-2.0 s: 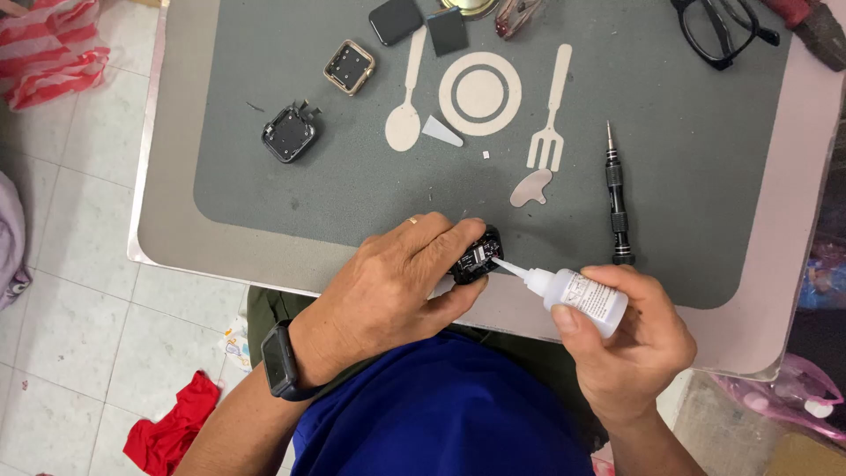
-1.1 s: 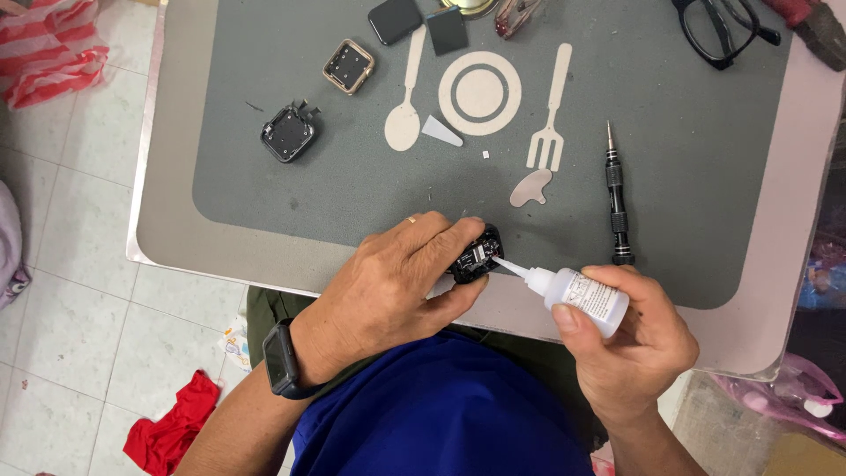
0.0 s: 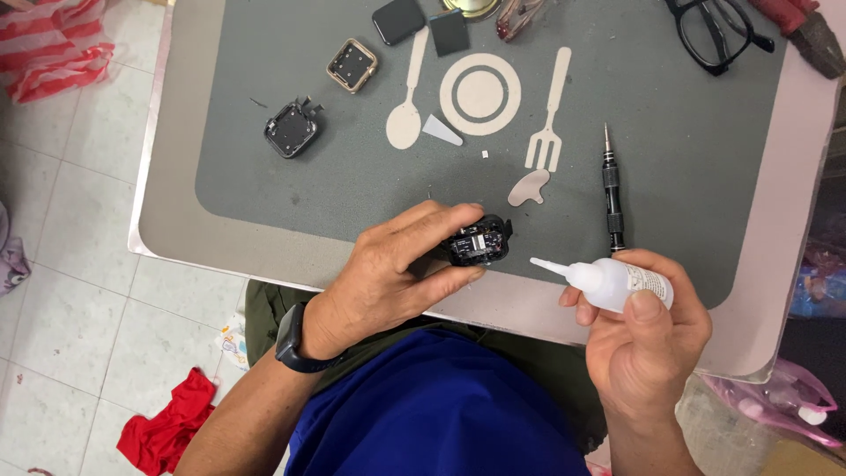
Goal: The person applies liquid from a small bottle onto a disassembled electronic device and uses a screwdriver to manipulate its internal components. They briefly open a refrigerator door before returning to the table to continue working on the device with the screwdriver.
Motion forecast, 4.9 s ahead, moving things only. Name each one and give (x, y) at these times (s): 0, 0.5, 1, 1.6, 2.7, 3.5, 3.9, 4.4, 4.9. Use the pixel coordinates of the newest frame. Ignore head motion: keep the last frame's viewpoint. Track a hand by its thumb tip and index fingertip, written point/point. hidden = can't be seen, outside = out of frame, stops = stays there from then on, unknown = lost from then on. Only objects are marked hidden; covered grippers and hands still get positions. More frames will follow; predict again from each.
small white glue bottle: (619, 286) (623, 281) (633, 282) (634, 283) (629, 283) (640, 285) (654, 285) (648, 289) (601, 284)
black opened watch body with circuit board: (478, 242) (474, 239) (473, 237) (472, 236) (463, 251) (470, 226) (465, 230) (460, 239) (463, 246)
left hand: (480, 273)/(478, 213) (476, 265)/(477, 211) (477, 263)/(473, 209) (470, 263)/(475, 205) (457, 285)/(477, 223) (477, 263)/(468, 196) (472, 267)/(462, 197) (466, 270)/(460, 208) (468, 273)/(461, 217)
right hand: (634, 290)/(613, 265) (640, 300)/(629, 262) (638, 299)/(634, 261) (624, 300)/(637, 259) (632, 292)/(616, 262) (647, 299)/(633, 262) (639, 304)/(655, 259) (618, 309)/(645, 262) (574, 294)/(602, 263)

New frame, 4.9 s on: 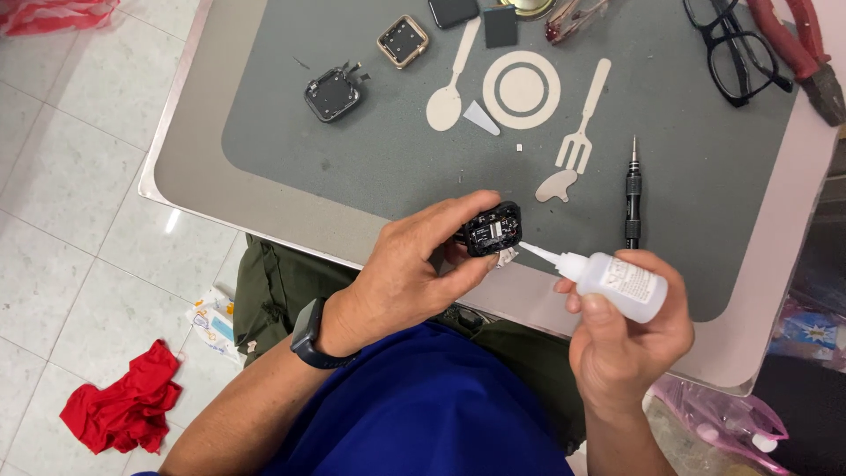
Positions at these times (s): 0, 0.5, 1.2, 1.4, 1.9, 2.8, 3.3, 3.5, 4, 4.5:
small white glue bottle: (616, 283) (595, 283) (627, 276) (643, 272) (685, 304) (694, 223) (702, 216) stops
black opened watch body with circuit board: (493, 230) (497, 232) (497, 233) (497, 237) (494, 234) (480, 224) (471, 222) (447, 221) (429, 204) (437, 198)
black precision screwdriver: (633, 200) (633, 200) (633, 200) (633, 200) (633, 200) (633, 200) (633, 200) (633, 200) (633, 217) (568, 214)
left hand: (492, 257)/(496, 201) (496, 255)/(505, 206) (497, 259)/(499, 203) (493, 263)/(503, 210) (488, 263)/(505, 206) (478, 257)/(487, 192) (469, 253)/(476, 196) (451, 249)/(448, 193) (435, 233)/(425, 175) (445, 225)/(433, 173)
right hand: (591, 289)/(619, 264) (566, 289)/(609, 259) (603, 286)/(623, 257) (647, 300)/(644, 259) (673, 336)/(669, 273) (668, 240)/(718, 208) (656, 336)/(653, 318) (637, 341)/(637, 313) (639, 246)/(645, 254) (586, 247)/(594, 249)

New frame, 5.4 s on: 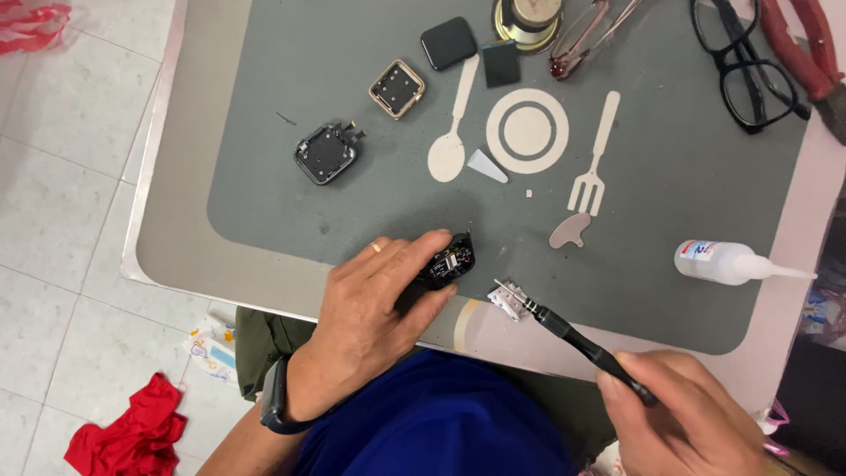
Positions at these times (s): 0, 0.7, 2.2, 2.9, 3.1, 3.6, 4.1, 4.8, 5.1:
black opened watch body with circuit board: (448, 260) (459, 267) (413, 239) (421, 247) (423, 250) (434, 254) (471, 271) (467, 268) (464, 268)
black precision screwdriver: (576, 340) (609, 257) (574, 256) (567, 249) (567, 250) (604, 220) (592, 251) (557, 244) (564, 249)
left hand: (452, 280)/(444, 238) (464, 289)/(453, 242) (424, 261)/(396, 216) (431, 271)/(403, 222) (437, 271)/(413, 224) (446, 274)/(420, 228) (481, 294)/(463, 243) (474, 292)/(456, 242) (473, 293)/(456, 242)
right hand: (608, 371)/(628, 351) (619, 282)/(649, 294) (576, 259)/(579, 249) (567, 259)/(572, 243) (570, 262)/(573, 249) (598, 229)/(610, 200) (586, 251)/(589, 230) (562, 244)/(561, 238) (560, 247)/(565, 232)

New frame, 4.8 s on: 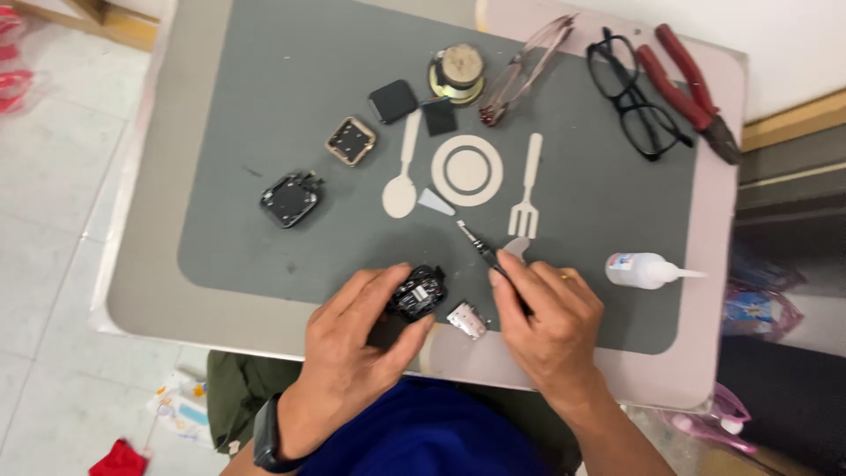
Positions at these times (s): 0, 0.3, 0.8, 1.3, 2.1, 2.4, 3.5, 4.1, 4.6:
black precision screwdriver: (496, 264) (503, 268) (522, 329) (500, 327) (495, 323) (493, 324) (634, 346) (616, 331) (587, 320)
tiny white square component: (460, 223) (464, 221) (463, 284) (437, 294) hidden hidden hidden hidden hidden
right hand: (503, 264)/(501, 259) (502, 267)/(504, 254) (521, 322)/(527, 315) (504, 329)/(504, 318) (495, 324)/(494, 311) (498, 329)/(498, 316) (650, 368)/(655, 347) (610, 342)/(632, 336) (585, 328)/(593, 312)

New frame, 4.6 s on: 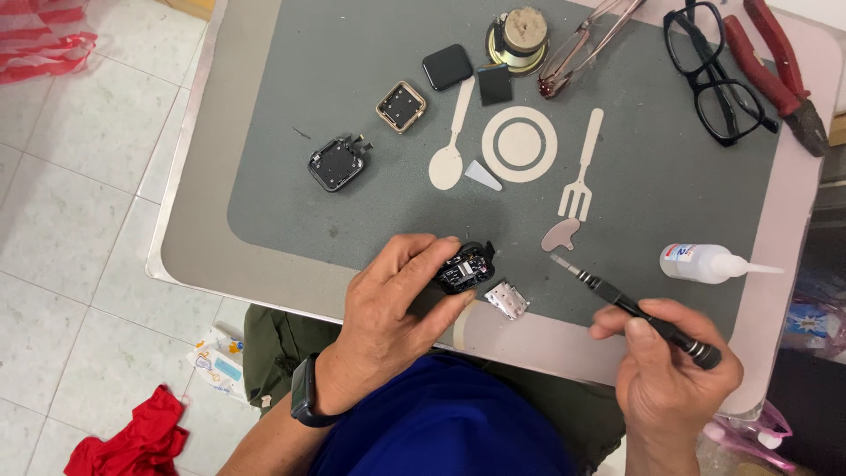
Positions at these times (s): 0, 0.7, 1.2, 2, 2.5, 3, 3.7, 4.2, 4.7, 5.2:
black opened watch body with circuit board: (464, 267) (472, 271) (501, 290) (501, 284) (500, 284) (497, 283) stops
black precision screwdriver: (637, 312) (608, 341) (610, 348) (577, 330) (567, 320) (559, 324) stops
left hand: (468, 289)/(454, 242) (475, 289)/(464, 244) (499, 310)/(502, 269) (501, 305)/(503, 262) (502, 308)/(503, 260) (500, 305)/(498, 260) stops
right hand: (634, 320)/(645, 304) (617, 356)/(627, 341) (628, 347)/(645, 371) (579, 313)/(591, 309) (562, 326)/(561, 291) (551, 320)/(557, 312) (531, 322)/(552, 300) (541, 318)/(536, 299) (520, 313)/(556, 314) (544, 316)/(550, 308)

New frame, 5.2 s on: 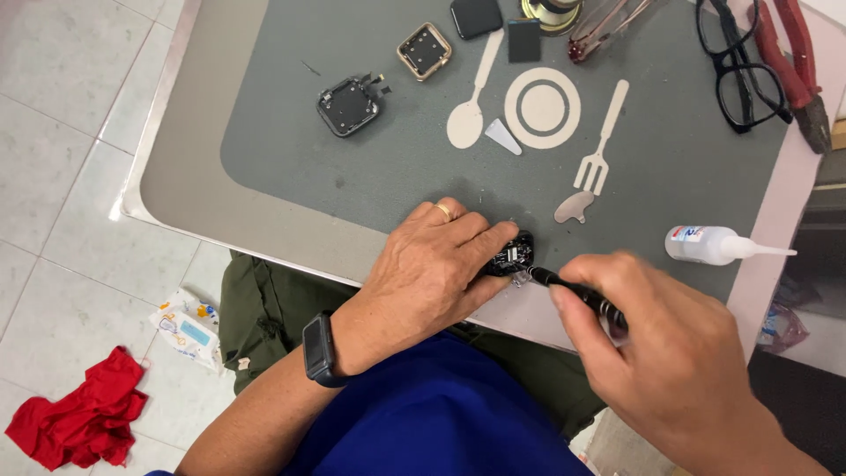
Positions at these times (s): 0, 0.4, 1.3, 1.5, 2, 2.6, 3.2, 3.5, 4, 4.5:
black opened watch body with circuit board: (510, 254) (511, 255) (510, 254) (510, 253) (509, 254) (508, 254) (508, 253) (505, 251) (422, 183) (416, 177)
black precision screwdriver: (576, 291) (577, 292) (575, 295) (576, 295) (577, 293) (579, 295) (584, 290) (629, 307) (689, 291) (658, 258)
silver metal shield plate: (522, 278) (522, 278) (522, 278) (522, 278) (522, 278) (522, 278) (522, 278) (522, 268) (446, 198) (444, 197)
left hand: (511, 276)/(513, 228) (512, 276)/(513, 228) (511, 277)/(512, 229) (510, 276)/(511, 229) (509, 276)/(511, 229) (508, 277)/(511, 229) (506, 280)/(510, 229) (510, 273)/(504, 222) (430, 209)/(410, 157) (423, 202)/(400, 155)
right hand: (565, 285)/(574, 278) (573, 293)/(568, 273) (546, 297)/(567, 258) (573, 291)/(563, 255) (580, 292)/(567, 254) (569, 287)/(574, 245) (579, 282)/(590, 239) (625, 291)/(674, 237) (705, 287)/(834, 225) (679, 255)/(780, 207)

